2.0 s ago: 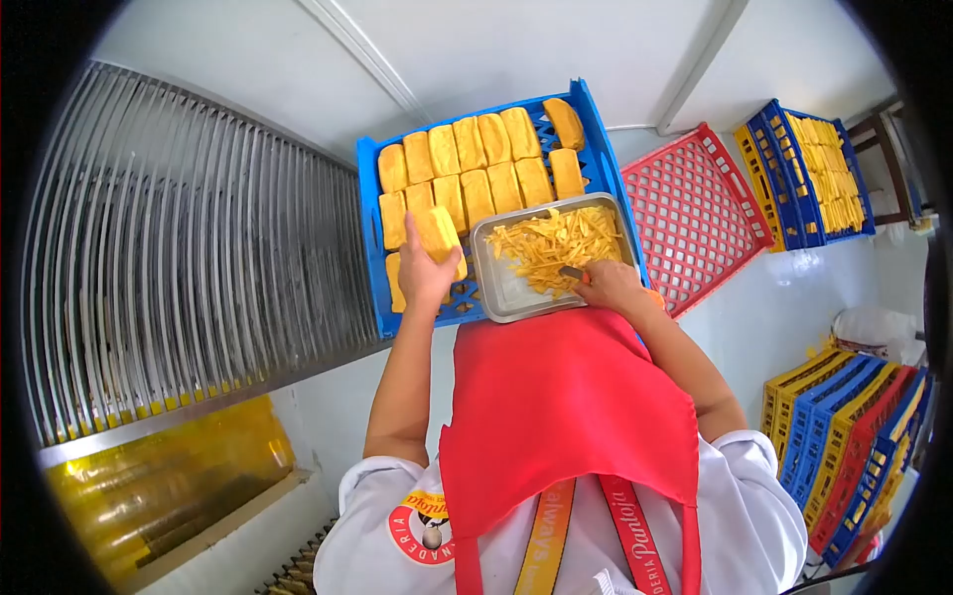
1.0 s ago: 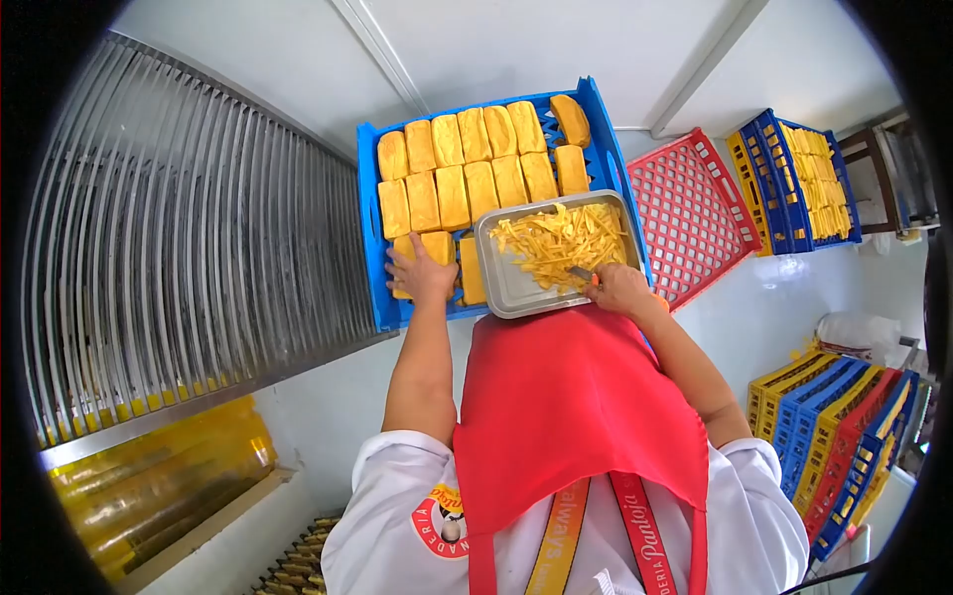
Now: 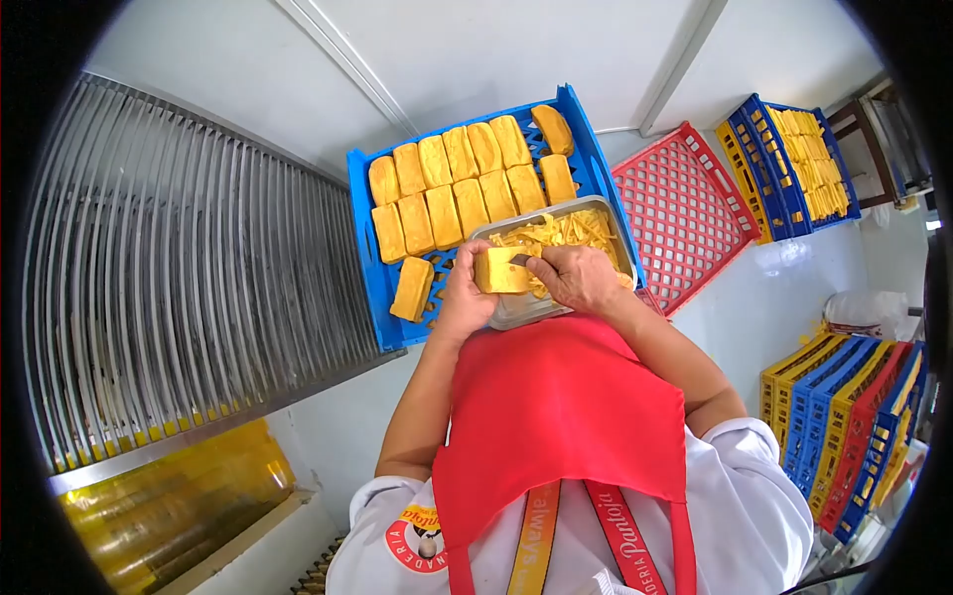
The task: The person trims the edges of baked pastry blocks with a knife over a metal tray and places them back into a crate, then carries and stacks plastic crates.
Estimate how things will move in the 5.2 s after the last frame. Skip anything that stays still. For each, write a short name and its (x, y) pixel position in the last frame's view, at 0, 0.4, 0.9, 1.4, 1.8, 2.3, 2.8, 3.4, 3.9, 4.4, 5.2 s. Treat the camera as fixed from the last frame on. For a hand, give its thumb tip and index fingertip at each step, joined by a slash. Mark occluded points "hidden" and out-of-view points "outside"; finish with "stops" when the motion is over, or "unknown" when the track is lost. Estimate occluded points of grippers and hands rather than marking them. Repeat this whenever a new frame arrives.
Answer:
orange-handled knife: (527, 262) (538, 266) (558, 245) (558, 263) (558, 263) (549, 270) (551, 266) (569, 266) (563, 279) (562, 269) (531, 266)
yellow pastry block: (502, 271) (514, 264) (519, 277) (526, 273) (517, 270) (520, 273) (516, 252) (417, 269) (441, 286) stops
yellow pastry block: (412, 289) (412, 289) (412, 289) (412, 289) (412, 289) (412, 289) (412, 289) (412, 289) (411, 277) (407, 276) (509, 273)
left hand: (507, 282)/(494, 251) (514, 274)/(499, 246) (516, 265)/(503, 244) (524, 260)/(513, 239) (500, 243)/(517, 249) (502, 246)/(523, 252) (498, 244)/(503, 246) (419, 266)/(374, 239) (419, 289)/(393, 260) (422, 292)/(394, 277) (511, 278)/(498, 253)
right hand: (530, 266)/(549, 270) (536, 263)/(552, 293) (562, 244)/(569, 269) (555, 260)/(566, 294) (563, 262)/(567, 285) (555, 272)/(571, 275) (550, 263)/(561, 280) (560, 276)/(578, 278) (554, 288)/(575, 286) (559, 274)/(576, 281) (533, 270)/(554, 278)

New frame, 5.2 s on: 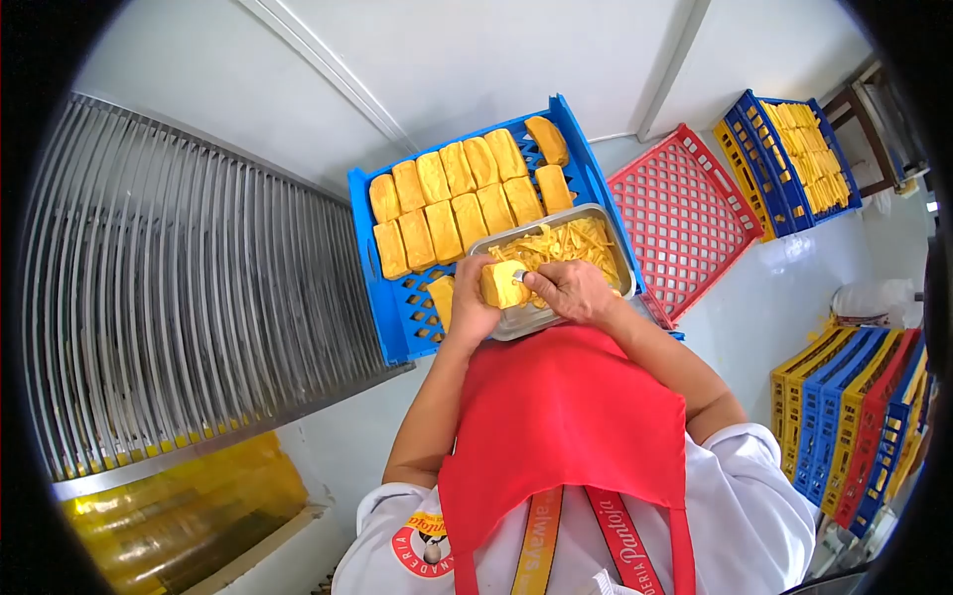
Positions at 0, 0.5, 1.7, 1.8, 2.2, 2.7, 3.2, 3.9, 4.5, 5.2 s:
orange-handled knife: (526, 277) (558, 263) (548, 283) (544, 283) (560, 278) (565, 293) (565, 292) (531, 263) (545, 276) (545, 265)
yellow pastry block: (505, 284) (506, 270) (521, 256) (486, 248) (415, 310) stops
yellow pastry block: (390, 250) (390, 250) (390, 250) (390, 250) (390, 250) (387, 237) (396, 247) (503, 267) (520, 279) (499, 266)
left hand: (508, 289)/(494, 265) (511, 284)/(495, 254) (502, 231)/(516, 242) (476, 234)/(482, 240) (435, 328)/(405, 305) (402, 247)/(385, 244) (412, 248)/(385, 239) (507, 279)/(501, 249) (524, 290)/(520, 259) (478, 245)/(499, 251)
right hand: (527, 280)/(550, 287) (547, 268)/(568, 290) (534, 289)/(557, 287) (534, 299)/(557, 294) (553, 288)/(575, 288) (556, 301)/(582, 303) (556, 297)/(580, 303) (532, 268)/(553, 275) (531, 288)/(565, 287) (544, 268)/(567, 280)

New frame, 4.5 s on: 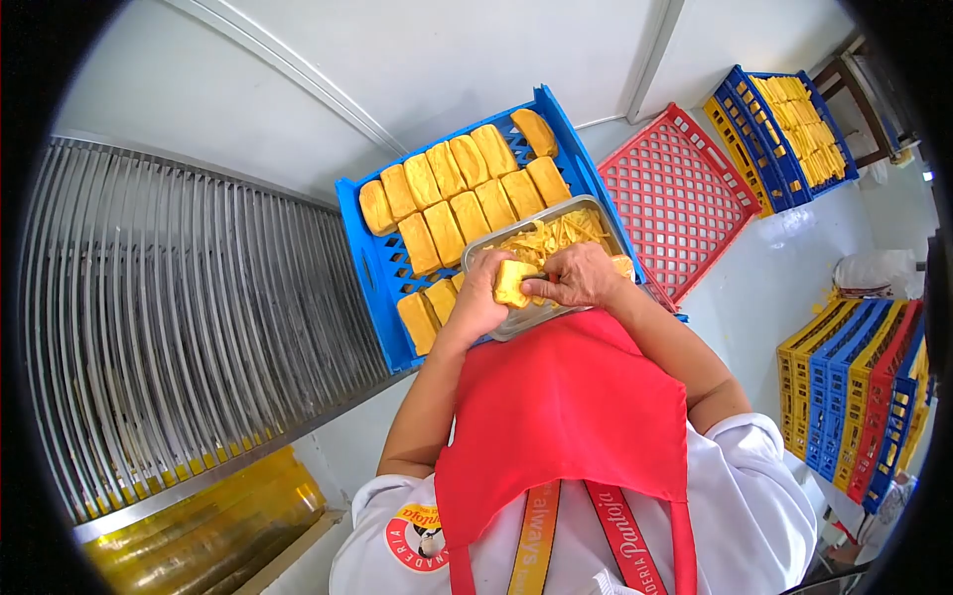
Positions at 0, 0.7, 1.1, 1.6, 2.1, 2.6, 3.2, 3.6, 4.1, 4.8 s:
orange-handled knife: (541, 277) (540, 265) (527, 270) (545, 274) (540, 268) (574, 270) (576, 271) (588, 273) (525, 261) (525, 284)
yellow pastry block: (515, 283) (494, 270) (505, 276) (474, 261) (519, 266) (390, 222) (388, 268) stops
yellow pastry block: (420, 244) (420, 244) (420, 244) (420, 244) (420, 244) (420, 244) (417, 234) (412, 242) (499, 266) (491, 268)
left hand: (520, 293)/(514, 261) (471, 250)/(493, 253) (476, 251)/(501, 259) (446, 238)/(467, 242) (504, 232)/(511, 242) (409, 221)/(359, 211) (431, 236)/(407, 232) (421, 241)/(396, 229) (504, 277)/(495, 248) (505, 283)/(491, 250)
right hand: (528, 290)/(563, 286) (539, 269)/(564, 279) (530, 273)/(551, 273) (534, 292)/(563, 291) (541, 269)/(559, 267) (564, 279)/(586, 278) (570, 275)/(591, 286) (589, 273)/(602, 286) (527, 263)/(550, 275) (521, 292)/(542, 304)

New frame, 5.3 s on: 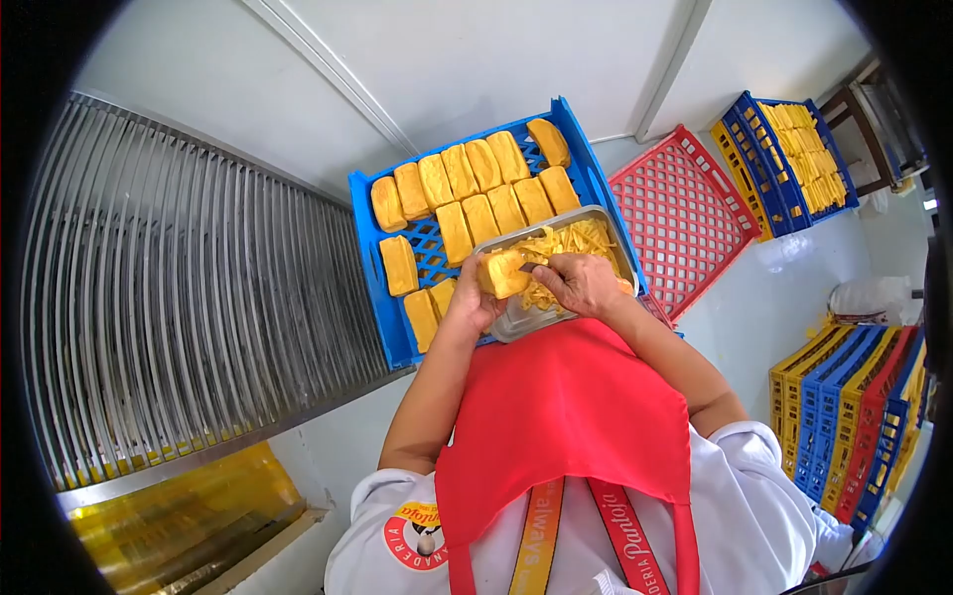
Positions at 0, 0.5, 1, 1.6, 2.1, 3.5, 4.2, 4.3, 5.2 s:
orange-handled knife: (536, 268) (534, 260) (551, 258) (540, 271) (576, 278) (617, 445) (633, 519) (634, 506) (581, 269)
yellow pastry block: (503, 272) (502, 263) (502, 263) (492, 246) (421, 232) hidden hidden hidden (431, 229)
yellow pastry block: (454, 232) (454, 232) (454, 232) (454, 232) (454, 232) (610, 253) (656, 444) (654, 428) (537, 243)
left hand: (480, 253)/(502, 259) (475, 260)/(494, 243) (476, 264)/(495, 252) (462, 250)/(477, 238) (446, 250)/(432, 231) (455, 218)/(702, 93) (678, 423)/(695, 426) (660, 424)/(676, 403) (536, 272)/(544, 220)
right hand: (538, 276)/(559, 282) (534, 263)/(550, 276) (529, 291)/(560, 277) (524, 288)/(550, 286) (569, 291)/(588, 287) (613, 421)/(612, 416) (658, 511)/(639, 509) (658, 492)/(639, 491) (581, 275)/(581, 292)

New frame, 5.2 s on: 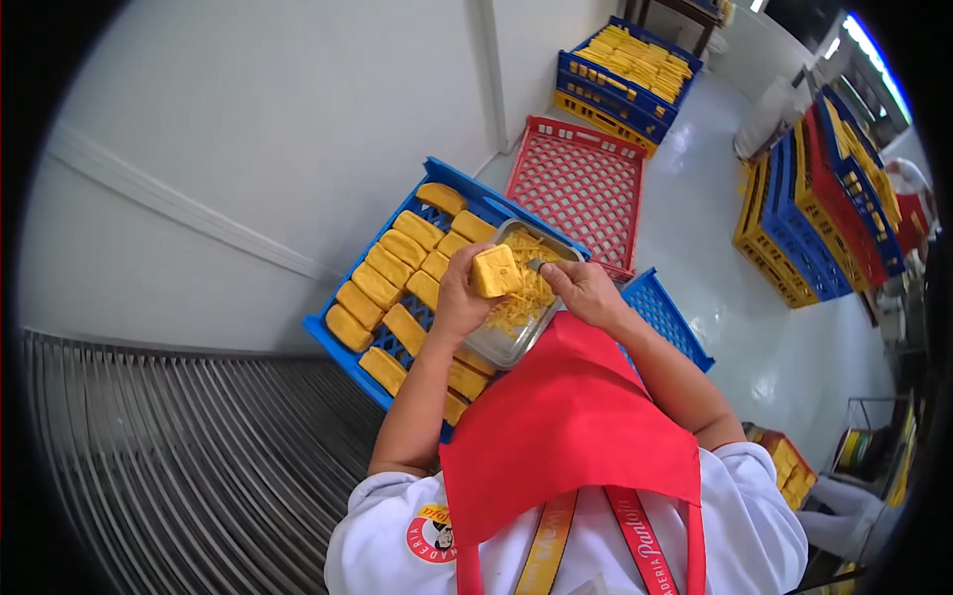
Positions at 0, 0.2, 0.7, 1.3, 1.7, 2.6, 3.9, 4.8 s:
orange-handled knife: (541, 266) (513, 268) (514, 274) (504, 274) (522, 273) (519, 303) (556, 322) (541, 295)
yellow pastry block: (496, 271) (485, 275) (487, 260) (465, 259) (473, 287) (482, 284) (410, 312) (410, 312)
pair of yellow pastry blocks: (432, 278) (432, 278) (432, 278) (432, 278) (432, 278) (432, 278) (440, 283) (461, 279)
left hand: (509, 294)/(490, 250) (499, 301)/(482, 255) (489, 275)/(484, 244) (484, 278)/(484, 255) (466, 273)/(480, 276) (465, 261)/(485, 270) (440, 301)/(466, 266) (479, 315)/(442, 247)
right hand: (544, 268)/(552, 283) (519, 269)/(537, 282) (504, 276)/(524, 295) (487, 280)/(514, 298) (517, 273)/(531, 291) (496, 320)/(526, 313) (558, 332)/(559, 317) (538, 302)/(554, 307)

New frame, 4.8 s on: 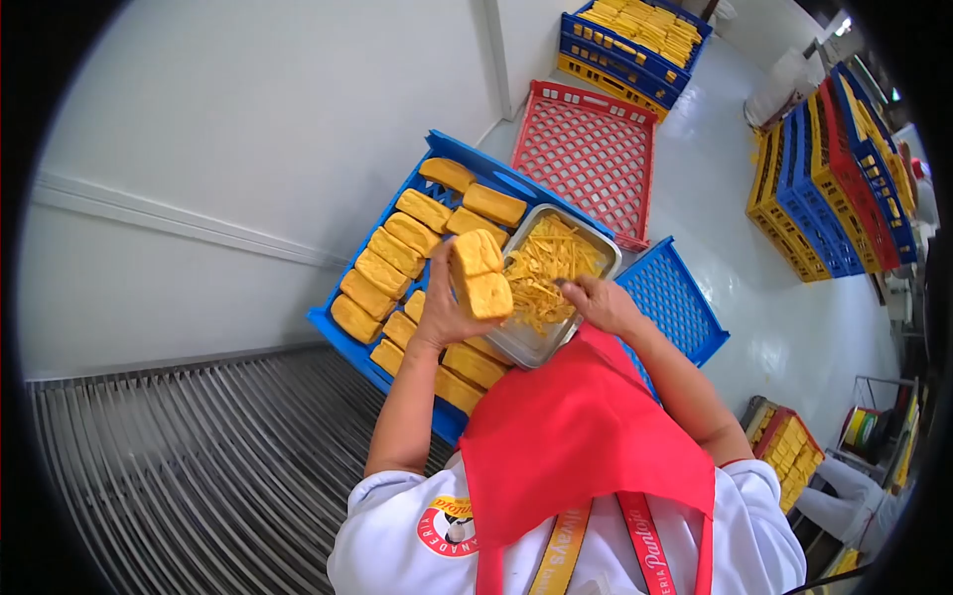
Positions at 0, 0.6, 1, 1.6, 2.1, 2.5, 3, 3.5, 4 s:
orange-handled knife: (567, 286) (546, 284) (549, 282) (537, 304) (556, 294) (536, 291) (543, 309) (534, 290) (552, 292)
pair of yellow pastry blocks: (481, 275) (523, 306) (528, 301) (509, 294) (500, 309) (513, 313) (517, 312) (504, 291) (498, 290)
left hand: (504, 315)/(457, 240) (530, 345)/(505, 264) (540, 341)/(511, 263) (525, 331)/(489, 259) (511, 311)/(498, 262) (492, 281)/(530, 289) (506, 277)/(542, 289) (485, 263)/(521, 266) (467, 267)/(508, 266)
right hand: (565, 294)/(580, 297) (542, 289)/(558, 302) (548, 282)/(553, 301) (538, 303)/(553, 312) (543, 303)/(562, 316) (536, 299)/(545, 310) (528, 318)/(555, 312) (534, 296)/(555, 304) (549, 296)/(570, 313)

